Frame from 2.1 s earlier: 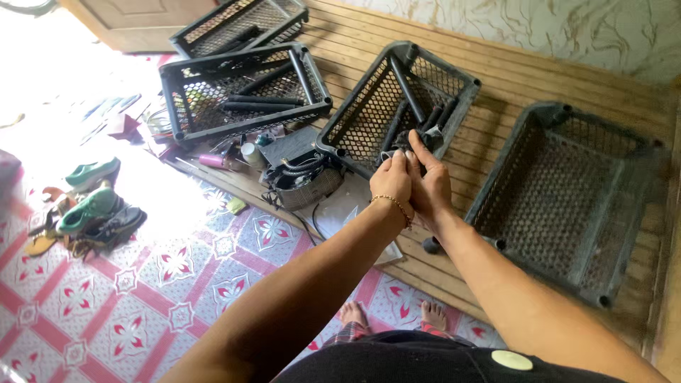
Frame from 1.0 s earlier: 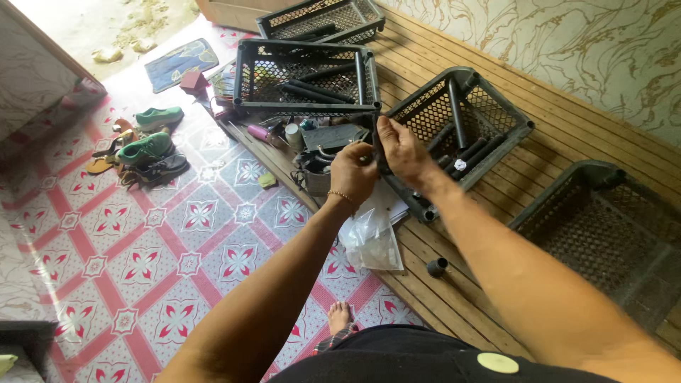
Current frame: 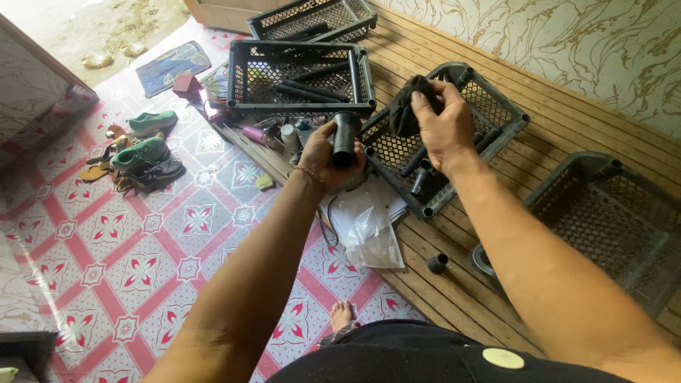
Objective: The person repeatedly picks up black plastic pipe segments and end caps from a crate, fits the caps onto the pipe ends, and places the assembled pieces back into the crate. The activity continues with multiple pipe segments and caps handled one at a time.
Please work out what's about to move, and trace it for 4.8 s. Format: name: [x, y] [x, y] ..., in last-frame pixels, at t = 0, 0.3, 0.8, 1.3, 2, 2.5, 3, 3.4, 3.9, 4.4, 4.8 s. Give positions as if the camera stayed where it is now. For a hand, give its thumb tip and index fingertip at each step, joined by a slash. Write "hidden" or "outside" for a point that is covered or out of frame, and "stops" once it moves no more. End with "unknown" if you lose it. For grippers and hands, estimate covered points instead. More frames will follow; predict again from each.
black plastic tube with flared end: [344, 139] [364, 156] [374, 154] [366, 121] [366, 122] [356, 115] [348, 127] [362, 106] [379, 126] [363, 134] [365, 145]
dark cloth rag: [410, 104] [387, 147] [412, 134] [421, 122] [396, 147] [380, 147] [402, 136] [390, 138] [406, 138] [384, 145] [381, 162]
left hand: [334, 119]/[357, 133] [360, 124]/[377, 142] [363, 132]/[384, 147] [334, 104]/[355, 126] [361, 91]/[364, 120] [375, 98]/[382, 109] [335, 92]/[355, 110] [358, 90]/[375, 106] [378, 102]/[391, 127] [354, 104]/[357, 115] [347, 104]/[353, 121]
right hand: [411, 90]/[410, 86] [371, 144]/[374, 138] [398, 142]/[402, 129] [429, 111]/[419, 110] [380, 155]/[379, 144] [371, 162]/[368, 128] [397, 134]/[399, 128] [380, 125]/[375, 125] [388, 132]/[403, 140] [376, 165]/[367, 143] [375, 175]/[379, 164]

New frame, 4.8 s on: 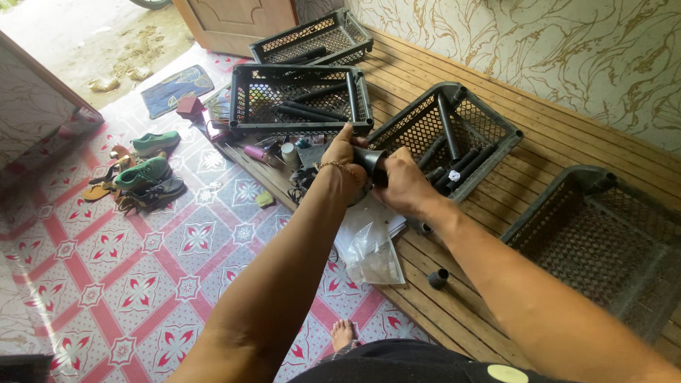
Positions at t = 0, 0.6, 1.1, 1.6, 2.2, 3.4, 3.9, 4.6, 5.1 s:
black plastic tube with flared end: [365, 160] [385, 130] [378, 135] [369, 131] [370, 140] [372, 185] [362, 182] [377, 169] [380, 164]
dark cloth rag: [381, 176] [406, 174] [409, 163] [395, 177] [402, 175] [390, 217] [390, 198] [398, 199] [411, 178]
left hand: [347, 121]/[354, 136] [401, 122]/[403, 136] [383, 123]/[380, 134] [383, 103]/[381, 120] [372, 118]/[372, 119] [364, 158]/[369, 170] [356, 157]/[362, 163] [373, 149]/[382, 160] [403, 151]/[404, 195]
right hand: [376, 188]/[379, 177] [396, 139]/[391, 140] [406, 130]/[405, 138] [378, 148]/[374, 147] [393, 148]/[382, 145] [377, 211]/[371, 205] [373, 202]/[386, 189] [384, 176]/[377, 173] [391, 170]/[393, 172]

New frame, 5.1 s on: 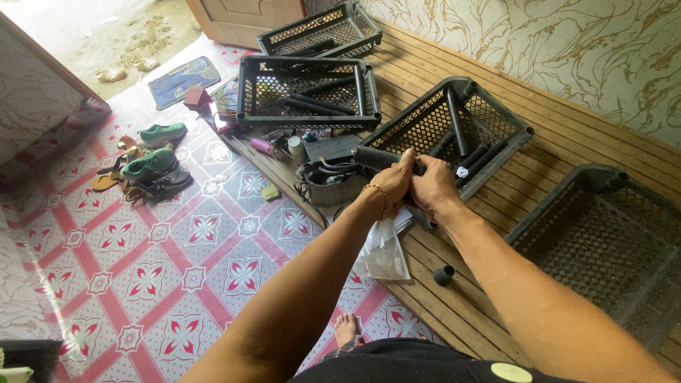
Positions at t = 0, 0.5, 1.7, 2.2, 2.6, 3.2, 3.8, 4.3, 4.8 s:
black plastic tube with flared end: [385, 161] [347, 170] [395, 173] [385, 169] [394, 172] [385, 180] [418, 181] [419, 183] [413, 188]
dark cloth rag: [417, 176] [424, 185] [414, 198] [409, 195] [415, 195] [415, 222] [409, 207] [409, 211] [407, 215]
left hand: [410, 148]/[409, 193] [348, 150]/[360, 163] [415, 167]/[404, 166] [399, 169]/[392, 169] [408, 179]/[398, 173] [393, 174]/[391, 174] [399, 178]/[383, 189] [404, 176]/[426, 179] [402, 180]/[419, 188]
right hand: [397, 167]/[398, 169] [403, 169]/[408, 175] [409, 175]/[406, 180] [404, 172]/[398, 174] [414, 176]/[402, 176] [405, 188]/[404, 197] [408, 176]/[402, 180] [418, 159]/[403, 173] [409, 168]/[419, 194]

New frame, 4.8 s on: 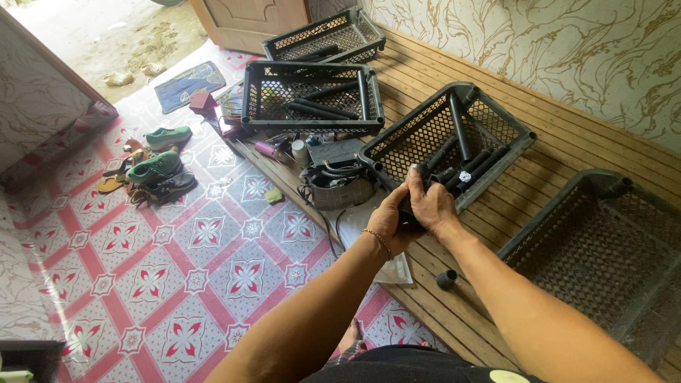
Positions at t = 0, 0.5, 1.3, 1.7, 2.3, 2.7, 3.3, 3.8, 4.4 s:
black plastic tube with flared end: [414, 191] [410, 208] [427, 202] [416, 207] [412, 227] [416, 226] [393, 231] [390, 227] [382, 208]
dark cloth rag: [409, 218] [412, 222] [430, 219] [428, 223] [423, 240] [430, 194] [420, 205] [419, 253] [408, 235]
left hand: [403, 183]/[420, 191] [401, 186]/[419, 200] [424, 189]/[424, 208] [423, 204]/[424, 217] [431, 194]/[417, 237] [429, 231]/[430, 237] [404, 244]/[389, 224] [394, 244]/[392, 221] [385, 222]/[377, 204]
right hand: [410, 171]/[420, 198] [404, 177]/[420, 199] [428, 171]/[431, 183] [435, 178]/[431, 192] [410, 197]/[407, 207] [422, 187]/[413, 205] [405, 204]/[415, 196] [392, 237]/[386, 232] [385, 209]/[383, 214]

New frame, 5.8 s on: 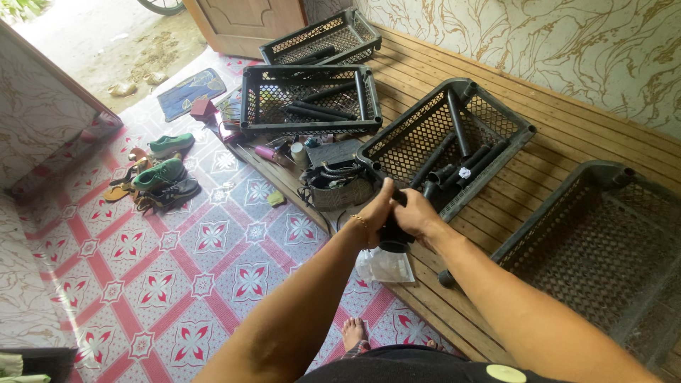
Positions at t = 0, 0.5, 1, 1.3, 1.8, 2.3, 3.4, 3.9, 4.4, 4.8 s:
black plastic tube with flared end: [394, 226] [410, 220] [403, 216] [398, 218] [395, 200] [395, 206] [379, 200] [388, 205] stops
dark cloth rag: [401, 207] [421, 204] [427, 188] [412, 189] [411, 174] [416, 187] [425, 199] [412, 231] [418, 247] [420, 249]
left hand: [388, 181]/[411, 211] [407, 188]/[422, 210] [398, 179]/[415, 196] [388, 178]/[410, 205] [377, 177]/[400, 194] [384, 188]/[404, 211] [376, 181]/[395, 201] [392, 184]/[395, 211] stops
right hand: [389, 201]/[390, 196] [428, 168]/[415, 187] [420, 173]/[408, 189] [389, 187]/[393, 192] [395, 176]/[400, 175] [402, 175]/[411, 195] [415, 184]/[415, 190] [401, 204]/[401, 201] [400, 205]/[406, 215] [398, 206]/[409, 216]

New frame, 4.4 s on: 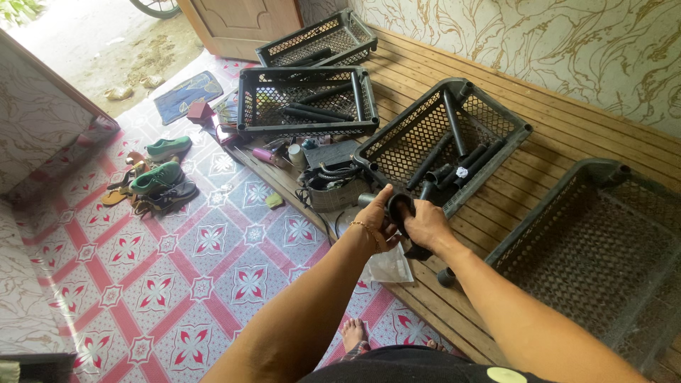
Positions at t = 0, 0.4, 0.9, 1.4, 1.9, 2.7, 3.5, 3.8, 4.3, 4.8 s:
black plastic tube with flared end: [387, 205] [388, 207] [372, 204] [382, 201] [372, 202] [385, 199] [389, 188] [383, 183] [396, 185] [395, 187]
dark cloth rag: [416, 246] [418, 248] [417, 212] [409, 246] [412, 237] [399, 248] [403, 220] [401, 224] [405, 223] [402, 230]
left hand: [389, 183]/[393, 209] [389, 186]/[393, 209] [374, 183]/[385, 199] [385, 182]/[394, 206] [376, 184]/[384, 200] [396, 181]/[399, 200] [390, 173]/[394, 192] [375, 166]/[384, 179] [383, 170]/[398, 182] [387, 171]/[389, 183]
right hand: [397, 205]/[403, 214] [395, 206]/[407, 215] [405, 192]/[414, 200] [389, 216]/[392, 223] [405, 201]/[410, 201] [378, 224]/[379, 219] [402, 191]/[403, 194] [389, 196]/[388, 194] [394, 188]/[390, 191] [392, 195]/[389, 201]

